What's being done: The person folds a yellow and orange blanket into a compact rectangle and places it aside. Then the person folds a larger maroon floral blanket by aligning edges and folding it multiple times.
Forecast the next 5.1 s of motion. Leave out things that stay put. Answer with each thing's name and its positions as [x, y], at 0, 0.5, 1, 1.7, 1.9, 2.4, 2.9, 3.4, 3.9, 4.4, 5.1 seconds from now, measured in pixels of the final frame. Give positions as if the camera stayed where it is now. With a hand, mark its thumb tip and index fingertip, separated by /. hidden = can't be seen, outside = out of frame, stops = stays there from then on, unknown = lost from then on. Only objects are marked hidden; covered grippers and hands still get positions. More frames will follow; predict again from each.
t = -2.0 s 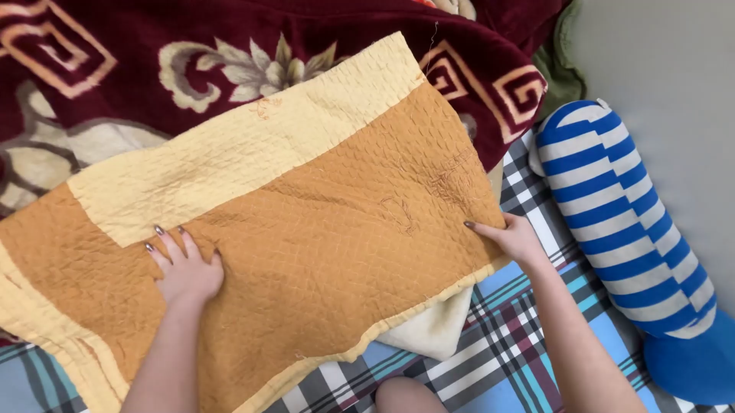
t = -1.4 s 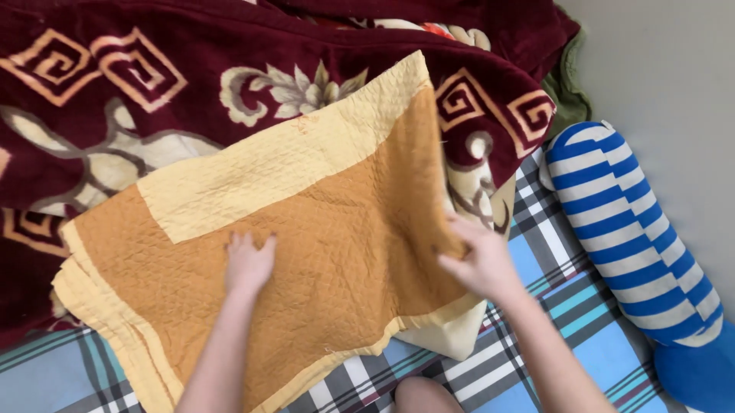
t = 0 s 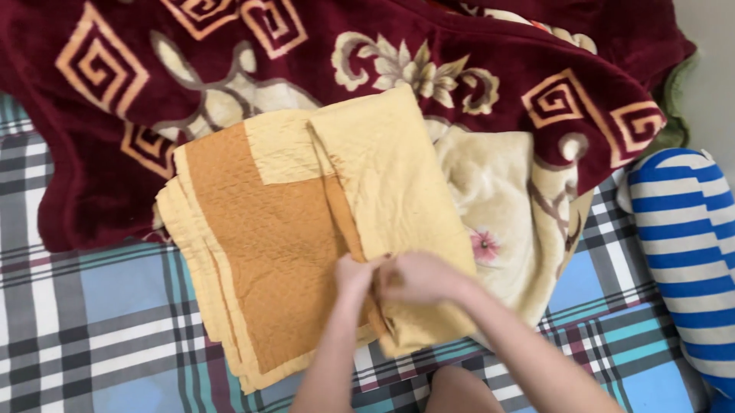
yellow and orange quilted blanket: [322, 235] [308, 237] [303, 241] [303, 239] [305, 239] [279, 243] [242, 251] [251, 247] [260, 245] [256, 246] [257, 251]
left hand: [391, 259]/[372, 257] [389, 280]/[356, 272] [384, 288]/[367, 294] [371, 285]/[362, 298] [369, 285]/[354, 296] [311, 301]/[310, 301] [184, 351]/[144, 352] [260, 295]/[231, 276] [200, 283]/[166, 292] [207, 321]/[201, 337] [219, 347]/[214, 347]
right hand: [380, 298]/[384, 296] [347, 210]/[362, 203] [342, 214]/[350, 212] [315, 198]/[328, 177] [331, 185]/[338, 175] [279, 162]/[287, 164] [177, 241]/[170, 209] [311, 228]/[321, 189] [314, 209]/[346, 181] [332, 290]/[360, 263] [348, 328]/[362, 310]

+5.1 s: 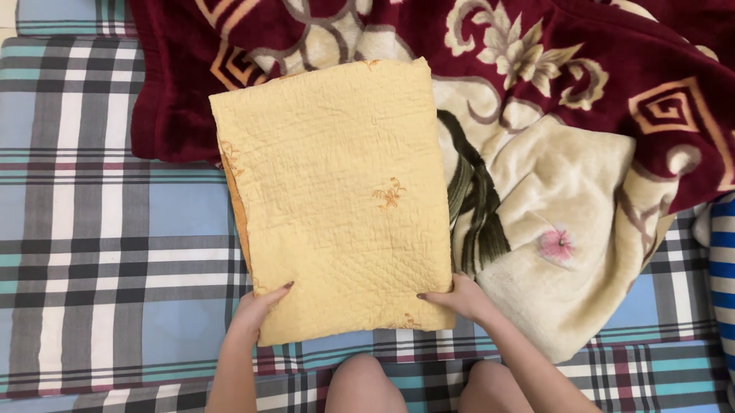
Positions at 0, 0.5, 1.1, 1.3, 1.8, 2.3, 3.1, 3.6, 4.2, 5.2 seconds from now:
yellow and orange quilted blanket: [339, 201] [355, 233] [330, 127] [331, 134] [338, 144] [337, 144] [343, 175] [361, 198] [566, 282] outside
left hand: [293, 286]/[278, 287] [277, 284]/[272, 282] [197, 142]/[191, 138] [315, 151]/[285, 111] [340, 164]/[311, 131] [300, 187]/[241, 179] [295, 218]/[273, 248] [295, 237]/[307, 228] [486, 287]/[472, 261] outside/[687, 410]
right hand: [420, 297]/[428, 283] [460, 282]/[450, 273] [474, 81]/[448, 82] [364, 127]/[401, 80] [373, 159]/[407, 111] [391, 160]/[438, 121] [412, 198]/[429, 196] [443, 231]/[452, 215] outside outside

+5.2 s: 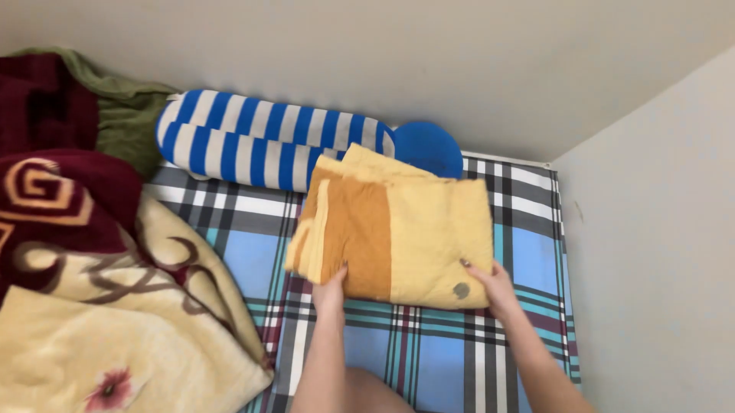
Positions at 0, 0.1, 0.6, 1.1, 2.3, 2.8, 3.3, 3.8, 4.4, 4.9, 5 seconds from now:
yellow and orange quilted blanket: [396, 233] [393, 240] [396, 234] [397, 238] [350, 230] stops
left hand: [348, 260]/[329, 265] [346, 280]/[328, 291] [380, 236]/[364, 211] [369, 242]/[353, 223] [73, 387]/[28, 392] [27, 393]/outside outside outside outside outside outside
right hand: [459, 267]/[470, 260] [453, 273]/[465, 268] [398, 244]/[417, 210] [401, 236]/[414, 208] [62, 365]/[57, 323] [93, 343]/[77, 311] [92, 335]/[81, 305] [100, 332]/[96, 303] [100, 333]/[98, 302] [117, 345]/[98, 299] [14, 379]/outside

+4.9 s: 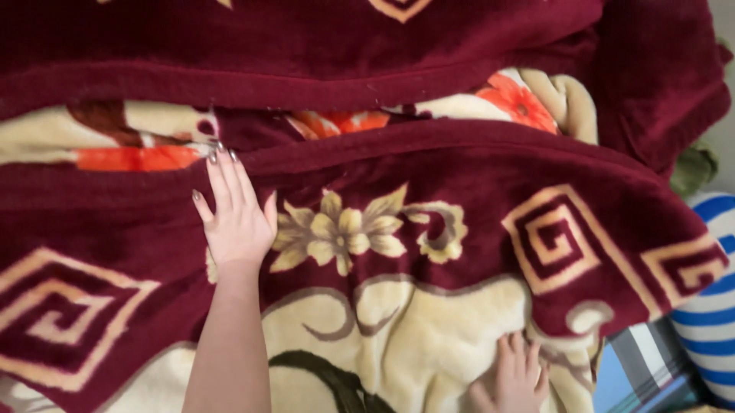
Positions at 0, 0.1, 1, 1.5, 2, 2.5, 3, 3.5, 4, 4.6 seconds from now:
maroon floral plush blanket: [345, 184] [345, 184] [345, 184] [345, 184] [329, 208] [238, 295] [206, 358] outside outside outside
left hand: [272, 193]/[232, 158] [271, 193]/[232, 160] [274, 187]/[239, 156] [277, 189]/[244, 157] [279, 240]/[262, 207] outside outside outside outside outside
right hand: [480, 389]/[504, 335] [443, 382]/[475, 322] [389, 144]/[427, 106] [370, 163]/[398, 138] [358, 315]/[368, 292] outside outside outside outside outside

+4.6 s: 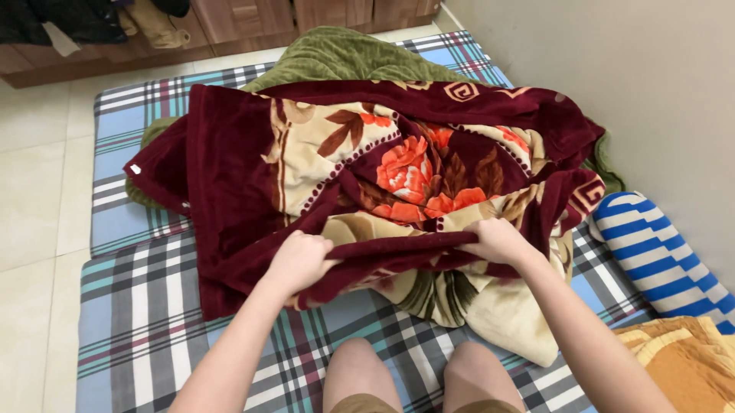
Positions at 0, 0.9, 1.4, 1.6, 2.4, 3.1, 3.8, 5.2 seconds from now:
maroon floral plush blanket: [373, 206] [361, 215] [357, 209] [355, 211] [347, 145] [402, 137] [401, 181] [381, 179]
left hand: [336, 262]/[328, 256] [315, 285]/[303, 265] [269, 256]/[266, 248] [265, 250]/[262, 243] [275, 219]/[248, 192] [293, 156]/[289, 158] [288, 211]/[283, 212] [333, 280]/[336, 280]
right hand: [461, 250]/[463, 240] [385, 292]/[388, 282] [383, 276]/[389, 271] [379, 266]/[381, 256] [343, 198]/[349, 197] [388, 223]/[388, 209] [377, 290]/[381, 275] [369, 287]/[371, 278]

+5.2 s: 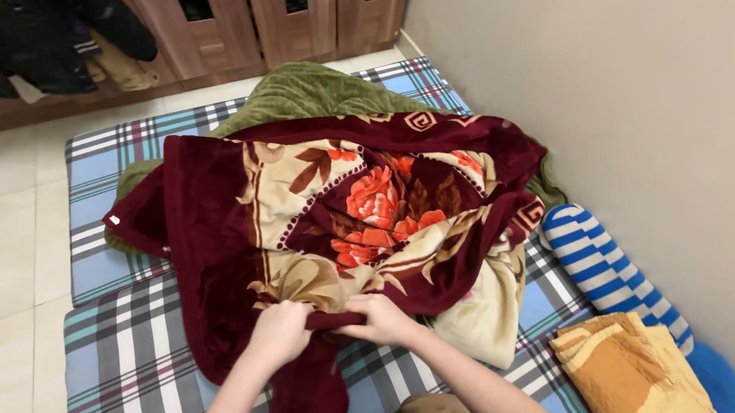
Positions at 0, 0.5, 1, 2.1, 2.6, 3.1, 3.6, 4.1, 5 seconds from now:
left hand: [306, 324]/[310, 323] [213, 333]/[234, 319] [332, 329]/[339, 304] [372, 367]/[366, 286] [369, 337]/[379, 339] [326, 312]/[337, 302] [386, 302]/[395, 265] [365, 307]/[361, 304] [379, 315]/[378, 318]
right hand: [335, 332]/[336, 322] [402, 273]/[381, 253] [335, 323]/[358, 318] [416, 307]/[436, 316] [423, 336]/[424, 323] [438, 278]/[443, 281] [398, 296]/[416, 291] [421, 314]/[427, 298] [397, 312]/[421, 312]

